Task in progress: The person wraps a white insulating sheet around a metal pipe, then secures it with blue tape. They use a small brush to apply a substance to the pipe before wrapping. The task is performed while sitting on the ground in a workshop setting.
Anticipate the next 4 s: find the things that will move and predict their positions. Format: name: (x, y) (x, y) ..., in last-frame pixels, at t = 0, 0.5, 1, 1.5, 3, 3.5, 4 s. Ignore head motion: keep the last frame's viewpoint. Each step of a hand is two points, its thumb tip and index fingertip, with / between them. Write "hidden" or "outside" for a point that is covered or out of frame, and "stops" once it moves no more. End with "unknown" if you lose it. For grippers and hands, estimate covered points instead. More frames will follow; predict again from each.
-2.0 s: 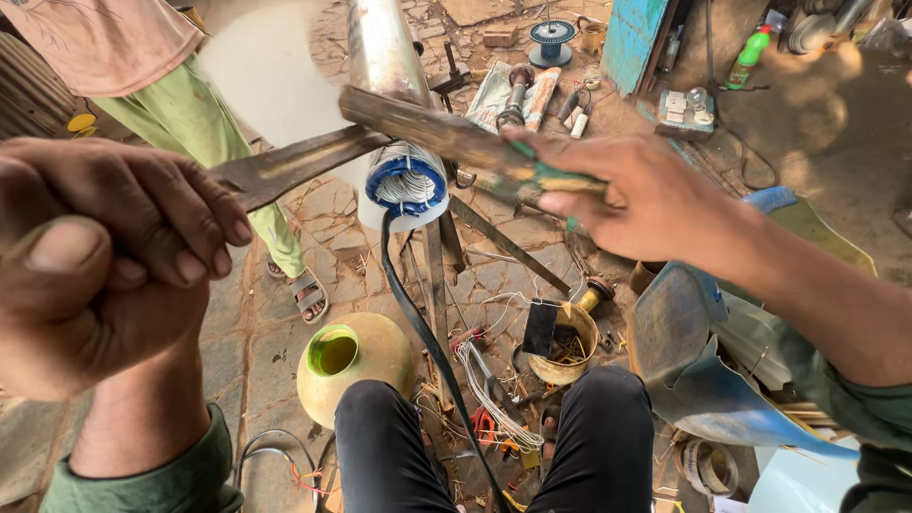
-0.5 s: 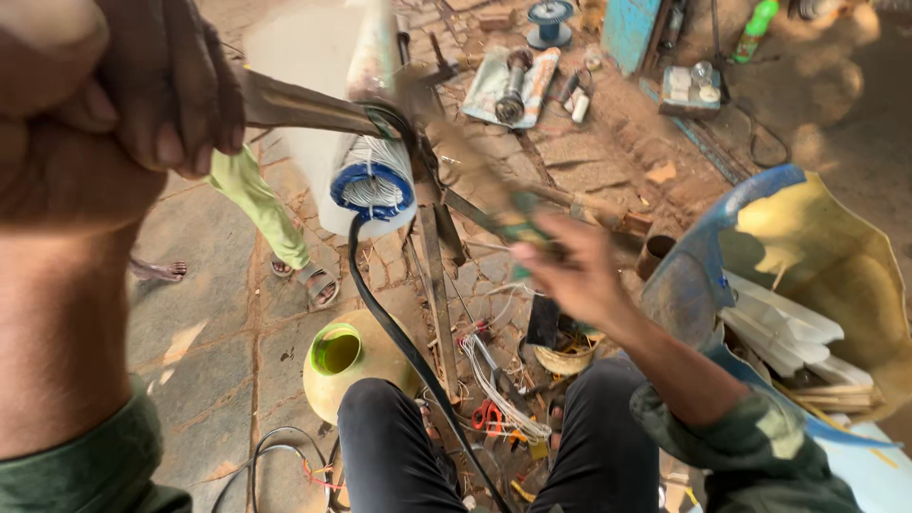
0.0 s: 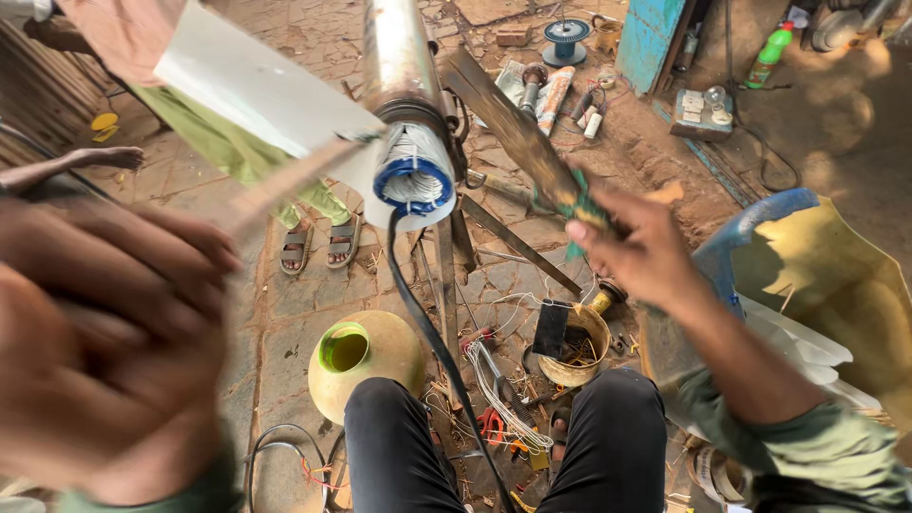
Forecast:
wooden stick with green-wrapped handle: (524, 147) (481, 102) (455, 64) (580, 43) hidden hidden hidden
long flat brown bar: (256, 204) (306, 273) (311, 285) (240, 324) hidden hidden hidden
white insulating sheet: (271, 97) (271, 97) (271, 97) (271, 97) (424, 161) (402, 170) (401, 160)
left hand: (48, 331)/(145, 351) (233, 418)/(290, 412) (235, 417)/(274, 417) (222, 455)/(244, 440) (409, 191)/(398, 135) (396, 197)/(397, 134) (393, 194)/(391, 127)
right hand: (572, 230)/(569, 174) (559, 150)/(518, 88) (622, 88)/(540, 59) (601, 120)/(547, 58) (746, 465)/(760, 457) (460, 199)/(416, 123) (472, 182)/(428, 108)

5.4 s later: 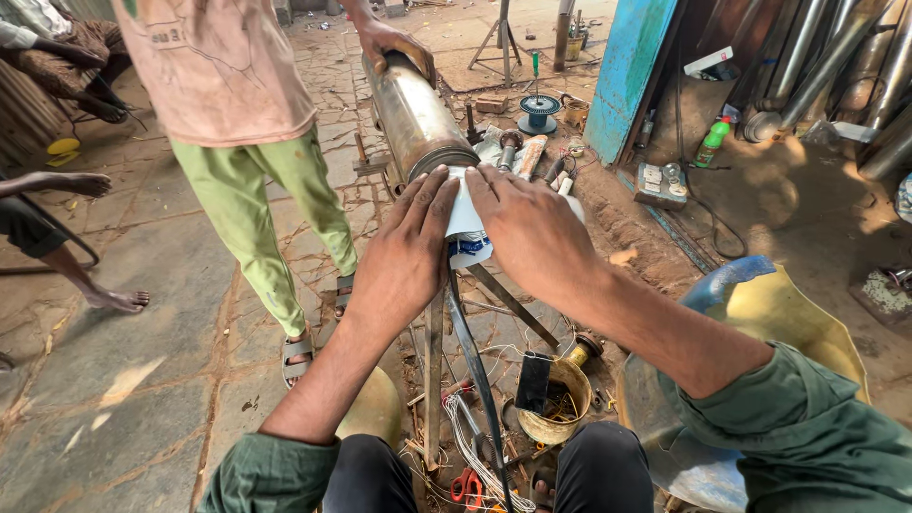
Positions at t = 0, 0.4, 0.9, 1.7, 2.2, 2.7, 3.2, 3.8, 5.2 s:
left hand: (438, 243)/(446, 178) (437, 238)/(445, 173) (434, 235)/(444, 170) (441, 240)/(452, 173) (453, 236)/(467, 174) (452, 233)/(457, 180) (444, 239)/(453, 180) (450, 237)/(460, 193) (451, 249)/(463, 184)
right hand: (502, 211)/(482, 165) (493, 214)/(474, 167) (491, 205)/(473, 162) (502, 231)/(470, 161) (495, 239)/(486, 182) (520, 226)/(492, 162) (525, 202)/(499, 179) (536, 241)/(509, 182) (514, 233)/(493, 175)

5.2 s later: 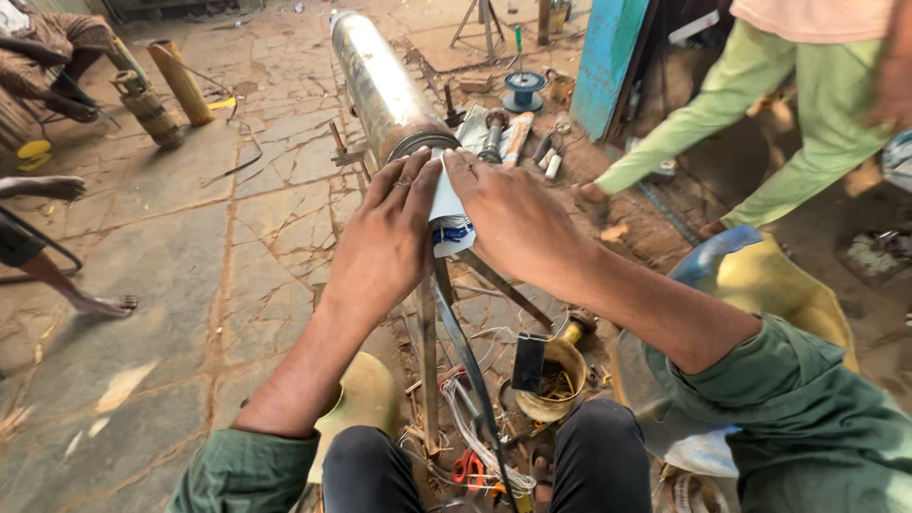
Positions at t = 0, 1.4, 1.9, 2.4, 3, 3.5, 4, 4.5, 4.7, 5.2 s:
white insulating sheet: (446, 197) (450, 200) (438, 203) (455, 208) (440, 204) (455, 203) (443, 213) (440, 189) (440, 176) (442, 158)
left hand: (418, 225)/(425, 157) (425, 203)/(432, 146) (382, 243)/(436, 153) (445, 232)/(480, 155) (419, 277)/(403, 181) (441, 237)/(448, 162) (434, 235)/(414, 171) (423, 230)/(405, 173) (426, 227)/(412, 165) (389, 207)/(395, 157)
right hand: (481, 207)/(457, 148) (454, 221)/(454, 161) (468, 219)/(467, 168) (477, 217)/(473, 169) (522, 222)/(475, 164) (486, 206)/(462, 156) (483, 214)/(444, 157) (485, 205)/(448, 150) (473, 161)/(430, 124) (488, 146)/(488, 115)

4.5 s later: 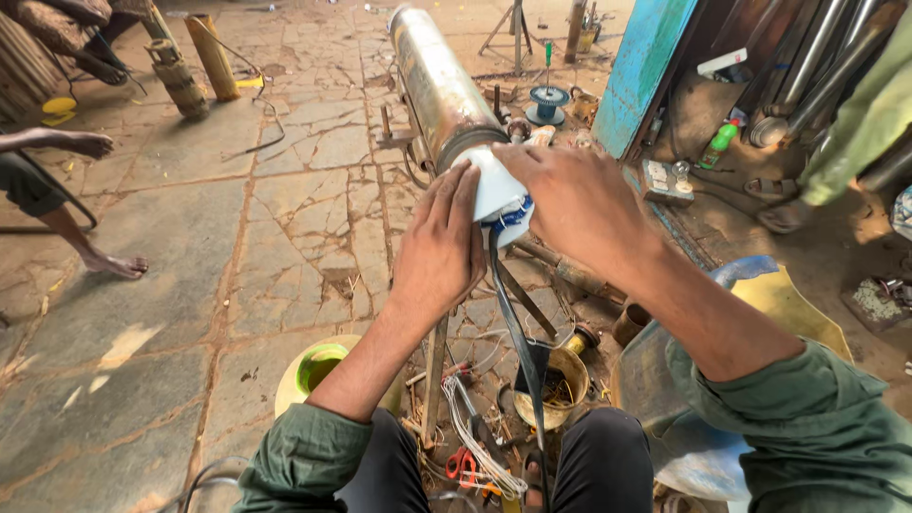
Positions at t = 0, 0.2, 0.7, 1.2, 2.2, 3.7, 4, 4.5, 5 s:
white insulating sheet: (494, 188) (499, 175) (504, 159) (518, 156) (515, 198) (525, 206) (526, 199) (536, 173) (564, 156)
steel motor pipe with black cable: (439, 83) (439, 83) (439, 83) (439, 83) (439, 83) (439, 83) (442, 88) (431, 89) (418, 83)
left hand: (474, 225)/(466, 169) (478, 222)/(475, 163) (447, 200)/(458, 154) (484, 193)/(485, 157) (447, 249)/(482, 166) (542, 203)/(531, 159) (546, 201)/(542, 145) (546, 97)/(531, 103) (560, 80)/(550, 89)
right hand: (533, 207)/(505, 153) (531, 165)/(497, 126) (549, 152)/(553, 123) (510, 178)/(533, 115) (661, 117)/(667, 87) (562, 202)/(555, 152) (556, 201)/(552, 177) (519, 221)/(583, 156) (551, 188)/(585, 100)

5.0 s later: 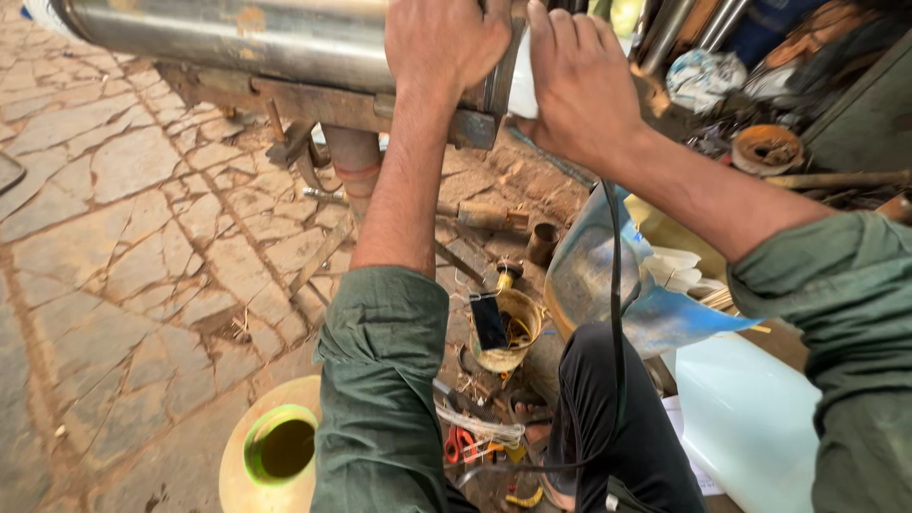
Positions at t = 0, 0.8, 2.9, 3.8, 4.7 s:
white insulating sheet: (523, 83) (527, 73) (525, 84) (524, 100) (508, 94)
steel motor pipe with black cable: (278, 36) (285, 36) (295, 45) (287, 32) (300, 27)
left hand: outside/(476, 5) outside (493, 5)/(476, 14) (503, 6)/(474, 24) unknown
right hand: (510, 126)/(540, 5) (539, 115)/(569, 36) (518, 137)/(546, 37) (529, 143)/(560, 58) (516, 145)/(560, 88)

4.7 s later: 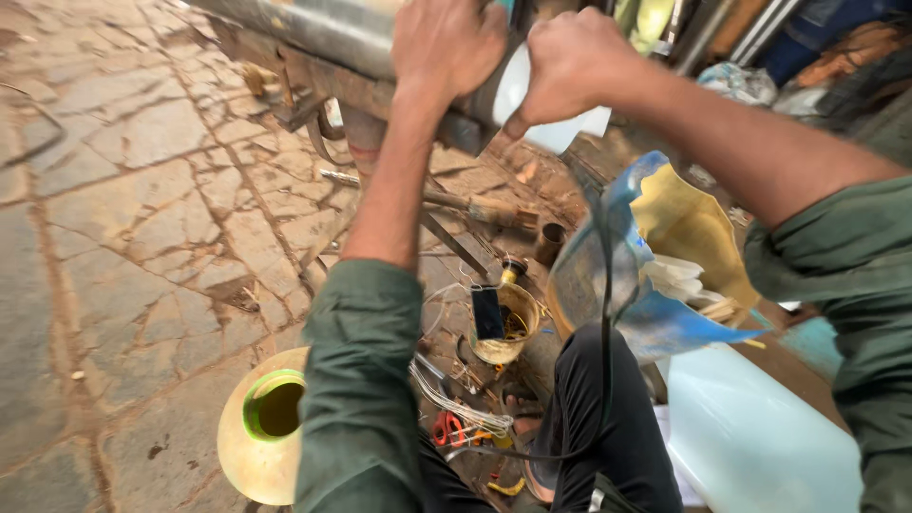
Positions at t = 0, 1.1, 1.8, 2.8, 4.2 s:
white insulating sheet: (514, 88) (474, 159) (448, 156) (446, 115) (478, 169)
steel motor pipe with black cable: (325, 21) outside (536, 17) stops
right hand: (520, 137)/(564, 84) (477, 210)/(481, 110) (491, 144)/(464, 97) (461, 178)/(468, 119) (505, 216)/(508, 125)

